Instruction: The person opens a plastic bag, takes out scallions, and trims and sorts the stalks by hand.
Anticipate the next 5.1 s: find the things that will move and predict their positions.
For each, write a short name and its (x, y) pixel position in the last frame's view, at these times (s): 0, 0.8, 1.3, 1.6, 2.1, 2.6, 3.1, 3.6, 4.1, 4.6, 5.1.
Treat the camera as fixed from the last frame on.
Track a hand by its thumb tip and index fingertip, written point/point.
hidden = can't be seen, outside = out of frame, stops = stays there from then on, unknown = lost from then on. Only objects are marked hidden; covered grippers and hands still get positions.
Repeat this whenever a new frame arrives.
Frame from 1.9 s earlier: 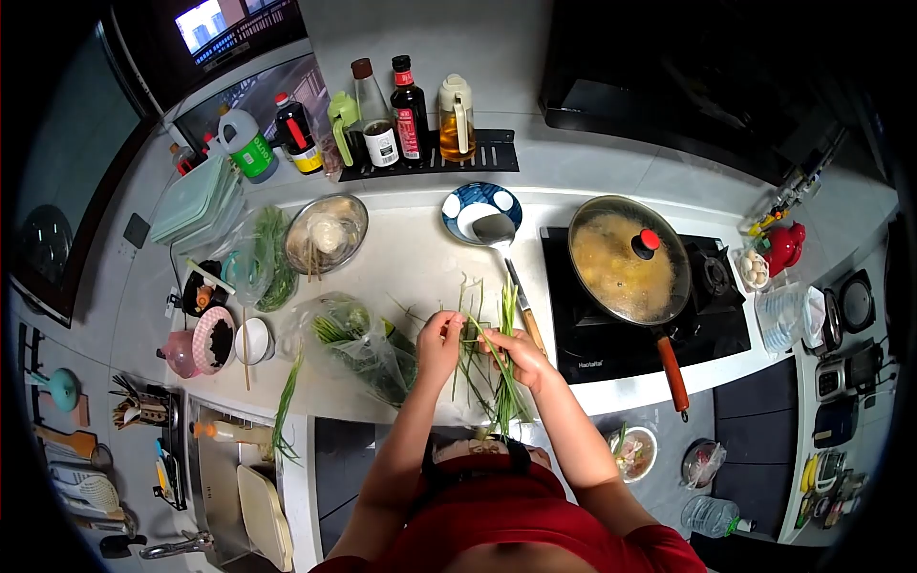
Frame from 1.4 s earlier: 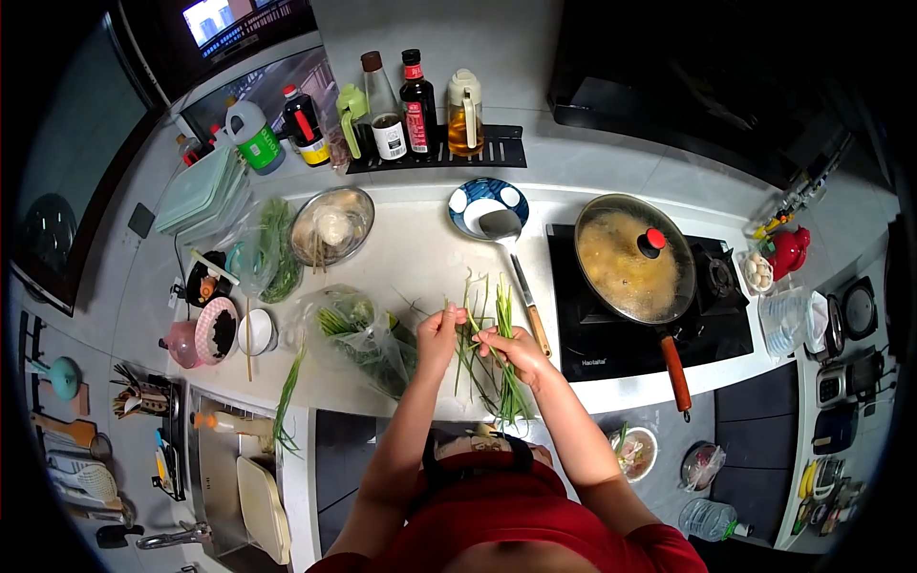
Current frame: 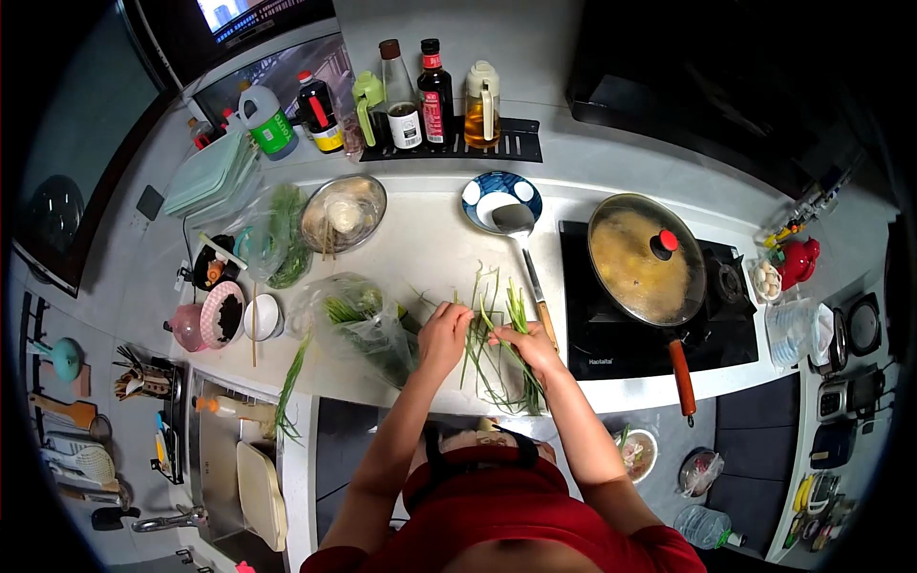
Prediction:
bunch of green scallions: (521, 348) (522, 351) (516, 348) (512, 347) (515, 352) (536, 345) (549, 346) (515, 356) (523, 354) (528, 353) (519, 355)
left hand: (471, 315)/(467, 314) (453, 297)/(450, 296) (480, 319)/(481, 322) (485, 320)/(487, 327) (464, 305)/(469, 313) (400, 288)/(407, 291) (388, 285)/(393, 286) (490, 318)/(492, 315) (486, 318)/(490, 322) (460, 315)/(460, 313) (489, 325)/(488, 329)
right hand: (499, 330)/(493, 335) (499, 338)/(497, 348) (496, 335)/(489, 344) (489, 333)/(485, 338) (493, 335)/(487, 340) (515, 323)/(512, 326) (531, 324)/(528, 328) (492, 345)/(493, 342) (500, 337)/(494, 336) (507, 338)/(505, 341) (507, 329)/(495, 334)

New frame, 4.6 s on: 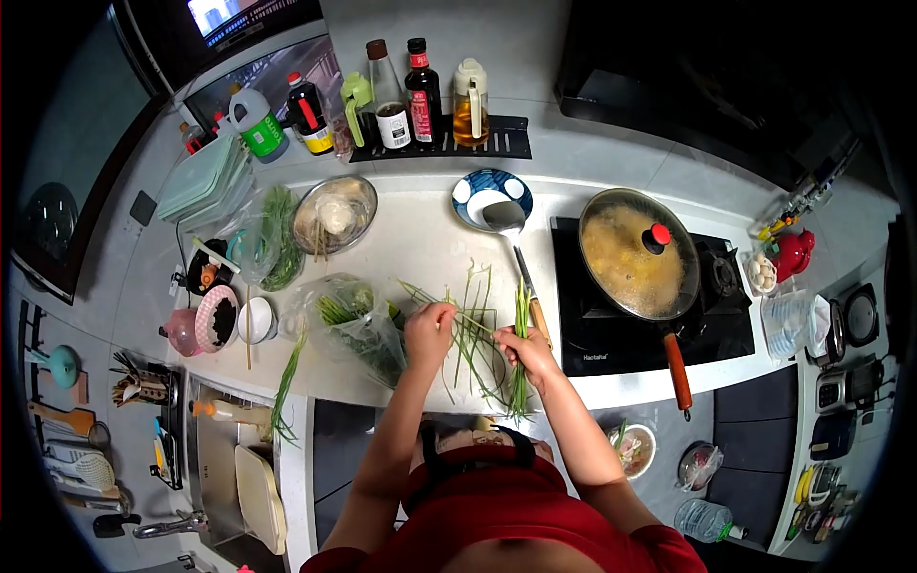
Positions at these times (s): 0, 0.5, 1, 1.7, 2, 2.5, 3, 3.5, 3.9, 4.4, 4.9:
bunch of green scallions: (520, 350) (512, 352) (508, 352) (505, 356) (498, 360) (503, 356) (505, 355) (504, 357) (503, 357) (504, 352) (509, 352)
left hand: (451, 313)/(451, 311) (480, 323)/(479, 326) (486, 326)/(490, 330) (474, 336)/(471, 340) (464, 345)/(463, 349) (439, 318)/(442, 327) (464, 322)/(467, 327) (495, 320)/(493, 326) (466, 310)/(465, 321) (479, 323)/(482, 325) (457, 313)/(451, 310)
right hand: (499, 335)/(497, 338) (499, 326)/(486, 331) (491, 329)/(485, 341) (486, 338)/(480, 349) (478, 347)/(473, 358) (486, 339)/(481, 352) (491, 333)/(482, 342) (484, 342)/(482, 344) (498, 325)/(486, 333) (489, 330)/(484, 334) (492, 333)/(489, 334)

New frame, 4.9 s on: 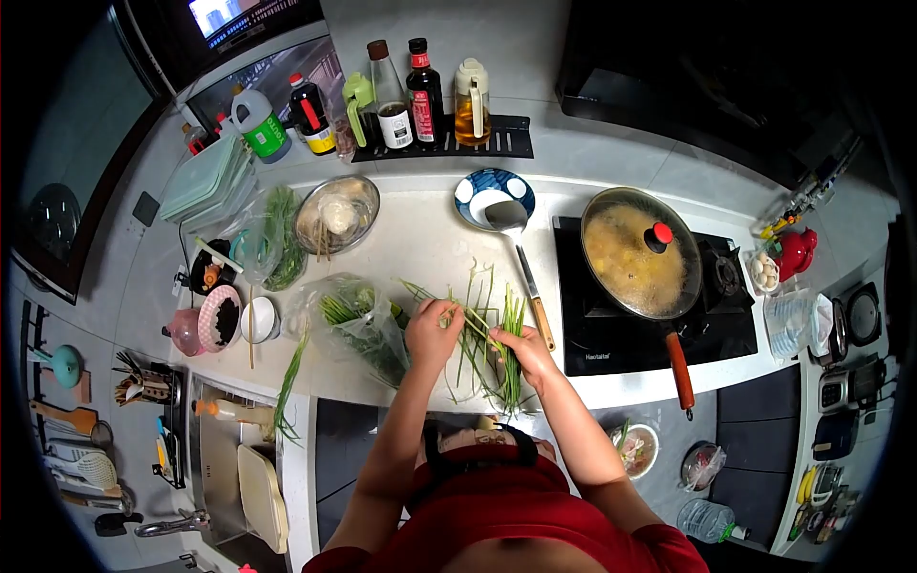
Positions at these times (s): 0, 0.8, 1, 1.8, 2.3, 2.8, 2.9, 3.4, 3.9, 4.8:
bunch of green scallions: (512, 351) (503, 353) (505, 353) (505, 360) (508, 359) (511, 360) (513, 359) (521, 350) (496, 360) (500, 356)
left hand: (459, 312)/(453, 309) (481, 321)/(483, 326) (469, 311)/(470, 319) (434, 298)/(439, 304) (406, 295)/(412, 297) (387, 295)/(394, 294) (382, 293)/(390, 292) (378, 285)/(385, 285) (376, 280)/(384, 278) (470, 309)/(473, 309)
right hand: (494, 332)/(491, 333) (485, 332)/(479, 338) (489, 330)/(482, 338) (488, 337)/(479, 341) (492, 338)/(485, 342) (494, 348)/(487, 342) (496, 347)/(490, 342) (507, 335)/(506, 329) (469, 363)/(466, 357) (483, 334)/(470, 338)

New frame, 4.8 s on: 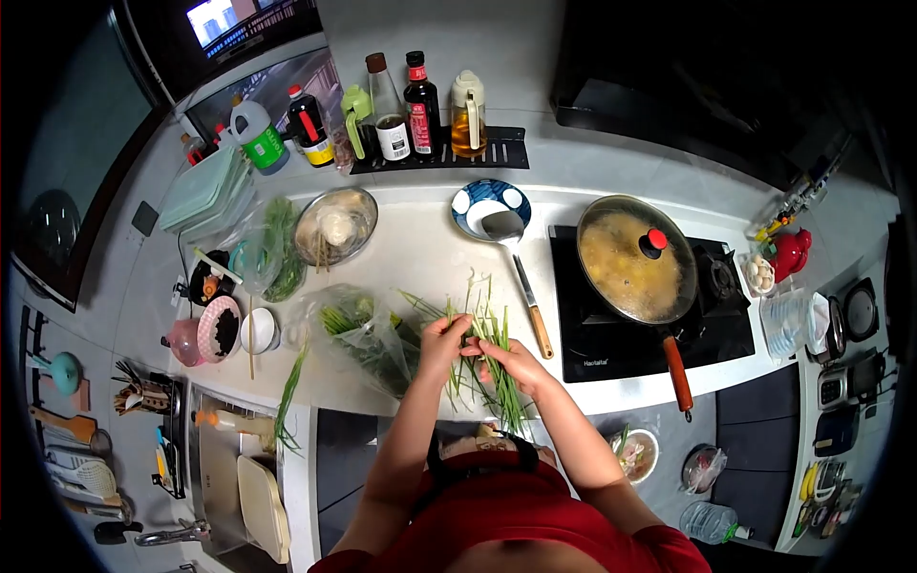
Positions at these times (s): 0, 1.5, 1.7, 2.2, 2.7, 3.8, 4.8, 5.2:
left hand: (469, 318)/(473, 319) (463, 312)/(463, 317) (469, 321)/(472, 325) (455, 308)/(457, 318) (460, 319)/(461, 321) (468, 326)/(461, 329) (464, 320)/(468, 339) (484, 323)/(486, 328)

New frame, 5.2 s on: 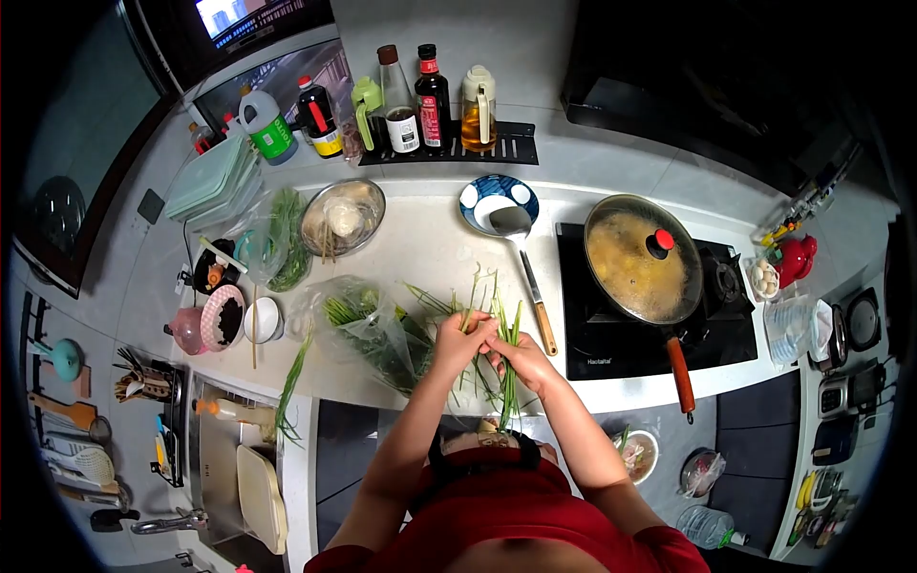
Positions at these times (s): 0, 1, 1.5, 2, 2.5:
right hand: (491, 337)/(482, 345) (500, 328)/(490, 329) (495, 334)/(490, 332) (499, 330)/(493, 331) (495, 329)/(484, 335)

